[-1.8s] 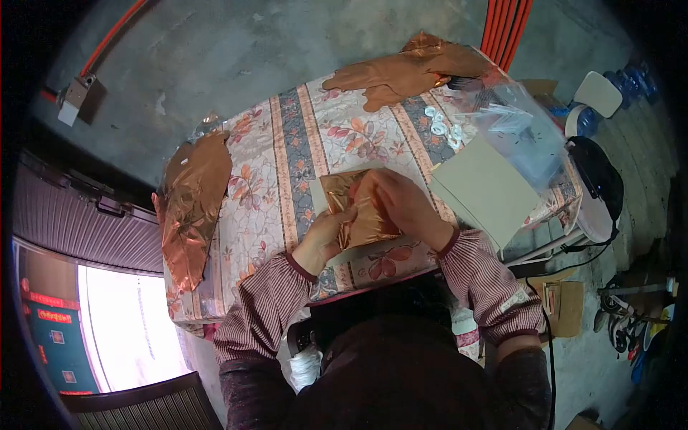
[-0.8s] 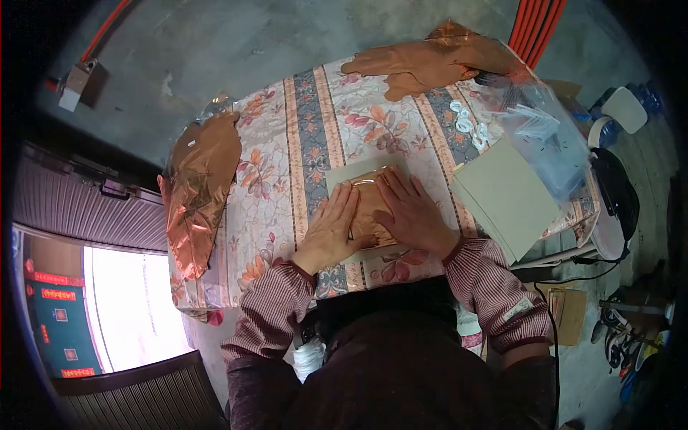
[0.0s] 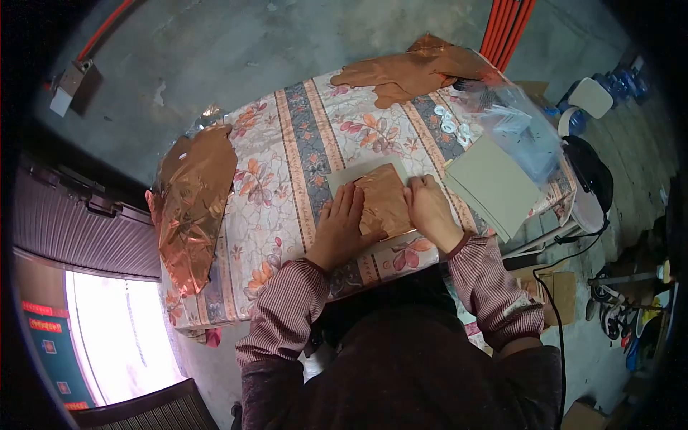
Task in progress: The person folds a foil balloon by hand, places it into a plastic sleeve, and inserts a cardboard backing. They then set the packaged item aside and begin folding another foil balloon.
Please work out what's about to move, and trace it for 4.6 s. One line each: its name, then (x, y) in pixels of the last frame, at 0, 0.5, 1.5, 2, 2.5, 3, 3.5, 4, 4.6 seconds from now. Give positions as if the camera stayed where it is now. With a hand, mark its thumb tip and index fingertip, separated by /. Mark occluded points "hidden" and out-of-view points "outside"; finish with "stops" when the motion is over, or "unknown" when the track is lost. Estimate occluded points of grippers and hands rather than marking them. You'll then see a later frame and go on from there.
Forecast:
folded copper foil balloon: (381, 204) (381, 201) (365, 191) (349, 208) (373, 179) (393, 188) (433, 210) (426, 271) (424, 259)
cardboard backing card: (376, 204) (379, 200) (361, 191) (348, 204) (371, 178) (390, 186) (427, 209) (423, 274) (422, 262)
clear plastic sleeve with printed warning: hidden hidden hidden hidden (264, 279) (302, 268) (325, 250) (331, 248) (336, 257)
left hand: (383, 234)/(357, 190) (383, 233)/(358, 188) (347, 215)/(343, 208) (315, 239)/(315, 227) (301, 290)/(267, 257) (320, 302)/(304, 274) (324, 312)/(316, 272) (328, 295)/(334, 281) (347, 305)/(356, 291)
right hand: (407, 190)/(413, 183) (403, 174)/(410, 184) (396, 187)/(385, 185) (371, 209)/(362, 202) (395, 184)/(387, 178) (415, 191)/(410, 186) (456, 212)/(450, 207) (449, 264)/(445, 261) (445, 255)/(441, 254)

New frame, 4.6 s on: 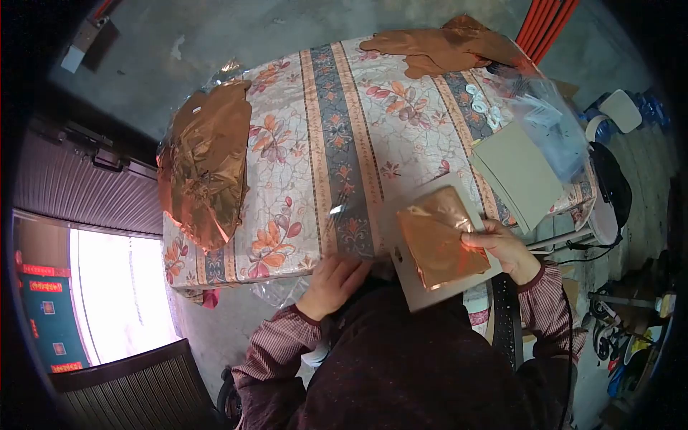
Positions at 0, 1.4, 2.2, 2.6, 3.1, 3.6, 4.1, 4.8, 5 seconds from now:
folded copper foil balloon: (442, 238) (435, 223) (427, 215) (429, 218) (430, 216) (428, 213) (427, 216) (433, 197) (431, 195)
cardboard backing card: (437, 241) (431, 218) (422, 212) (425, 216) (427, 214) (425, 212) (422, 215) (429, 189) (427, 189)
clear plastic sleeve with printed warning: (349, 224) (347, 212) (358, 236) (354, 240) (356, 246) (353, 256) (356, 255) (358, 239) (356, 234)
left hand: (356, 277)/(367, 262) (362, 263)/(379, 256) (360, 177)/(368, 159) (363, 188)/(380, 175) (364, 194)/(385, 188) (368, 196)/(381, 186) (381, 237)/(390, 223) (394, 247)/(410, 242) (396, 245)/(410, 237)
right hand: (464, 237)/(460, 235) (456, 233)/(455, 240) (452, 219)/(447, 217) (451, 217)/(449, 217) (451, 214)/(450, 215) (448, 210)/(442, 208) (447, 212)/(441, 207) (456, 195)/(457, 202) (453, 195)/(454, 202)

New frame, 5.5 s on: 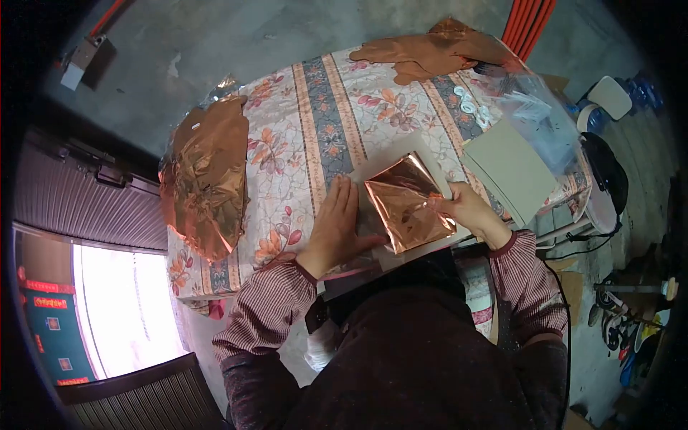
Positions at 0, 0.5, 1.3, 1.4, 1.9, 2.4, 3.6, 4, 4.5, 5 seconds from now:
folded copper foil balloon: (409, 203) (402, 211) (389, 213) (389, 213) (390, 210) (388, 206) (381, 207) stops
cardboard backing card: (405, 201) (399, 211) (384, 212) (384, 213) (384, 210) (383, 206) (378, 207) stops
clear plastic sleeve with printed warning: (349, 233) (344, 235) (345, 226) (346, 226) (347, 224) (350, 219) hidden hidden (343, 221) (345, 220)
right hand: (428, 201)/(428, 205) (417, 209)/(414, 207) (384, 167)/(407, 169) (385, 168)/(408, 168) (413, 205)/(425, 205) (413, 202)/(430, 202) (405, 206)/(422, 206) (405, 207)/(417, 208) (403, 201)/(407, 192) (401, 197)/(403, 185)

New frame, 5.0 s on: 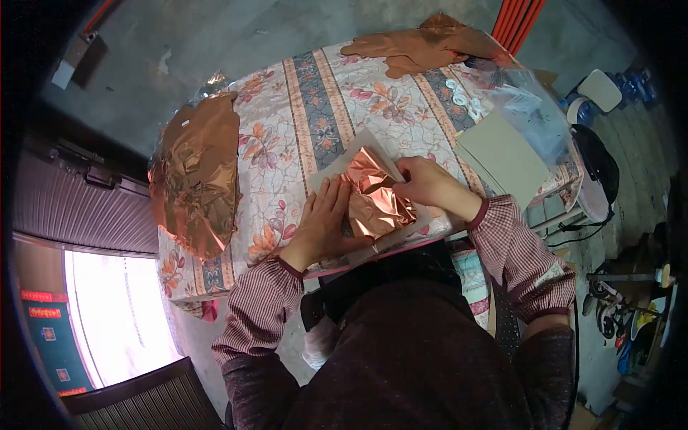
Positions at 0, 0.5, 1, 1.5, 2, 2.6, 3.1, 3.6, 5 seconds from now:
folded copper foil balloon: (374, 197) (376, 198) (370, 207) (374, 195) (376, 228) (377, 242) (390, 248) (388, 244) (393, 221)
cardboard backing card: (370, 196) (371, 199) (367, 207) (371, 195) (376, 226) (379, 240) (389, 247) (386, 243) (391, 220)
clear plastic sleeve with printed warning: (341, 212) (343, 211) (341, 216) (348, 200) (360, 216) (367, 226) (384, 231) (382, 229) (389, 216)
right hand: (397, 188)/(398, 176) (399, 194)/(400, 193) (396, 202)/(398, 200) (401, 201)/(401, 201) (401, 249)/(394, 243) (425, 244)/(423, 236) (445, 246)/(444, 237) (442, 263)/(434, 242) (443, 245)/(446, 247)

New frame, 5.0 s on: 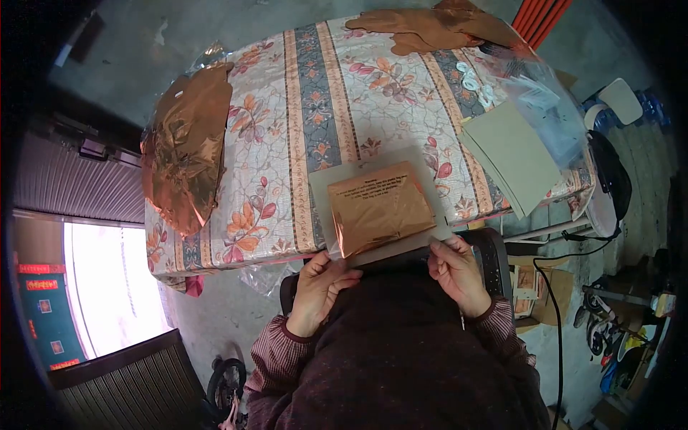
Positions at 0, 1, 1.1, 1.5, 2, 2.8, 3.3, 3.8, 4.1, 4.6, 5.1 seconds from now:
folded copper foil balloon: (381, 209) (383, 214) (381, 215) (381, 213) (381, 212) (378, 209) (368, 204) (369, 193) stops
cardboard backing card: (378, 207) (381, 212) (379, 213) (379, 211) (379, 209) (376, 206) (367, 202) (370, 191) stops
clear plastic sleeve with printed warning: (377, 203) (380, 211) (378, 212) (379, 211) (379, 209) (376, 207) (367, 206) (370, 194) stops
left hand: (338, 261)/(343, 250) (346, 266)/(352, 252) (348, 268)/(351, 253) (345, 267)/(350, 251) (347, 265)/(353, 250) (345, 267)/(351, 259) (335, 263)/(341, 254) (325, 254)/(338, 263) (318, 212)/(313, 195) unknown
right hand: (434, 241)/(438, 244) (433, 233)/(429, 235) (430, 235)/(426, 236) (430, 235)/(426, 234) (430, 234)/(425, 233) (427, 239)/(423, 236) (417, 235)/(413, 239) (418, 218)/(418, 227) (418, 215)/(420, 222) (419, 216)/(418, 221) (384, 159)/(380, 131)

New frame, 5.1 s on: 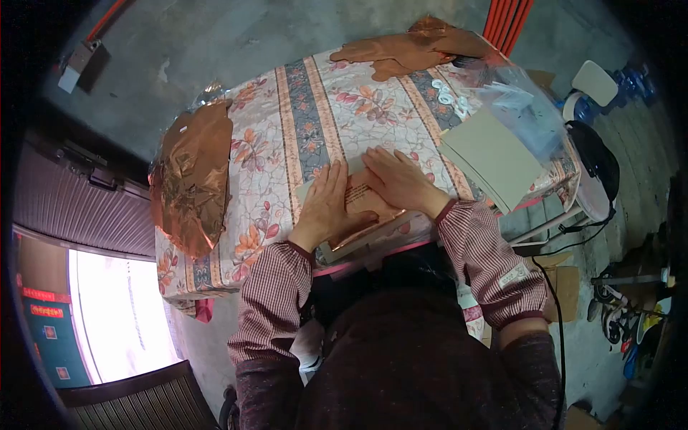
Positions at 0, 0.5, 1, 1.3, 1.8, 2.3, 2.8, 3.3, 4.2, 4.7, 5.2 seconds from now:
folded copper foil balloon: (360, 204) (355, 206) (354, 207) (355, 206) (361, 203) (347, 200) (342, 190) stops
cardboard backing card: (359, 203) (355, 204) (354, 204) (354, 203) (358, 203) (348, 198) (341, 188) stops
clear plastic sleeve with printed warning: (360, 206) (357, 208) (356, 209) (356, 208) (360, 207) (350, 202) (343, 193) stops
left hand: (374, 219)/(342, 162) (324, 165)/(322, 163) (334, 170)/(332, 170) (306, 186)/(299, 179) (341, 240)/(331, 193) (347, 240)/(344, 205) (364, 233)/(374, 214) (379, 218)/(384, 199) (373, 216)/(384, 200) (383, 219)/(384, 200) (392, 223)/(386, 208)
right hand: (371, 176)/(365, 151) (368, 184)/(366, 155) (371, 181)/(366, 155) (370, 180)/(367, 153) (411, 180)/(406, 163) (397, 218)/(387, 197) (422, 208)/(414, 202) (417, 206)/(415, 201) (414, 202)/(412, 195) stops

